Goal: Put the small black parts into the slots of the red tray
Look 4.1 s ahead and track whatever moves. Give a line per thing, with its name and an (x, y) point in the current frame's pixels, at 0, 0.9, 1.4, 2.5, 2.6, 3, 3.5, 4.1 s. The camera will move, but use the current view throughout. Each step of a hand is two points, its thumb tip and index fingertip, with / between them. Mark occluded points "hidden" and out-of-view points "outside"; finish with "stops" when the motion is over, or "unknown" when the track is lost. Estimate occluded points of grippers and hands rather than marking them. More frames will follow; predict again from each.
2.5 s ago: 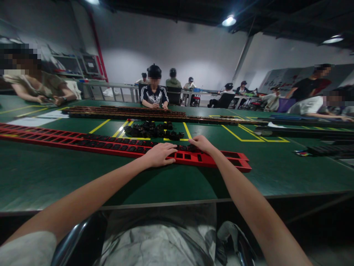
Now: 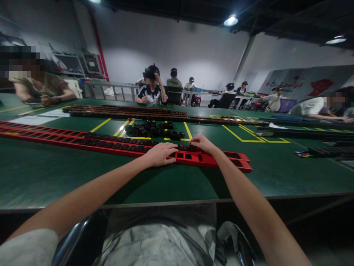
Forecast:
right hand: (190, 144)/(189, 145) (191, 144)/(189, 145) (191, 144)/(189, 145) (191, 144)/(189, 145) (191, 144)/(189, 145) (191, 143)/(190, 145) (193, 141)/(194, 143) (189, 128)/(198, 133)

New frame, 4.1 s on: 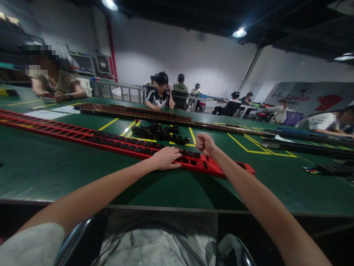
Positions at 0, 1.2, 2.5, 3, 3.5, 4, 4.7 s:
small black plastic part: (196, 154) (187, 141) (182, 149) (179, 150) (176, 147) (177, 155) (177, 155)
left hand: (181, 165)/(183, 157) (180, 157)/(181, 153) (175, 154)/(183, 144) (177, 154)/(181, 145) (177, 151)/(177, 146) (178, 159)/(180, 152) (178, 159)/(181, 153)
right hand: (195, 133)/(203, 139) (186, 142)/(187, 141) (177, 153)/(179, 150) (179, 154)/(179, 150) (180, 147)/(179, 150) (192, 144)/(192, 143) (189, 146)/(189, 150)

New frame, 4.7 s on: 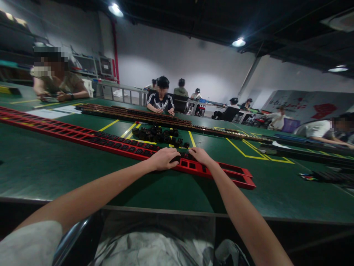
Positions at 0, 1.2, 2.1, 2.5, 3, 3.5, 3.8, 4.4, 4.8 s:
right hand: (189, 150)/(188, 154) (192, 146)/(190, 144) (191, 152)/(190, 151) (193, 149)/(188, 148) stops

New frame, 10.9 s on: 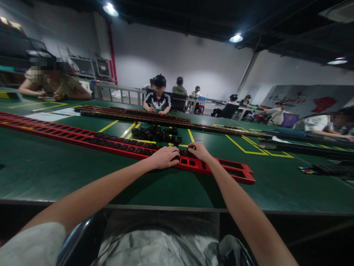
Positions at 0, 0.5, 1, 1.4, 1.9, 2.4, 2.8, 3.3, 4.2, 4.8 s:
small black plastic part: (191, 151) (190, 150) (191, 151) (191, 148) (182, 153) (179, 155) (179, 155) (180, 156) stops
right hand: (189, 149)/(187, 148) (189, 149)/(187, 148) (189, 149)/(187, 147) (191, 146)/(189, 144) (183, 150)/(182, 151) (182, 156)/(181, 157) (182, 156)/(182, 157) (184, 155)/(184, 157) (184, 154)/(181, 157) (186, 156)/(186, 157)

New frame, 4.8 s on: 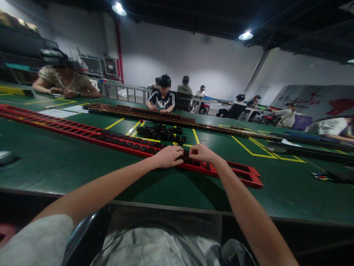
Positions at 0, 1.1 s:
left hand: (183, 161)/(183, 157) (185, 169)/(191, 161)
right hand: (190, 156)/(191, 158) (181, 144)/(181, 139)

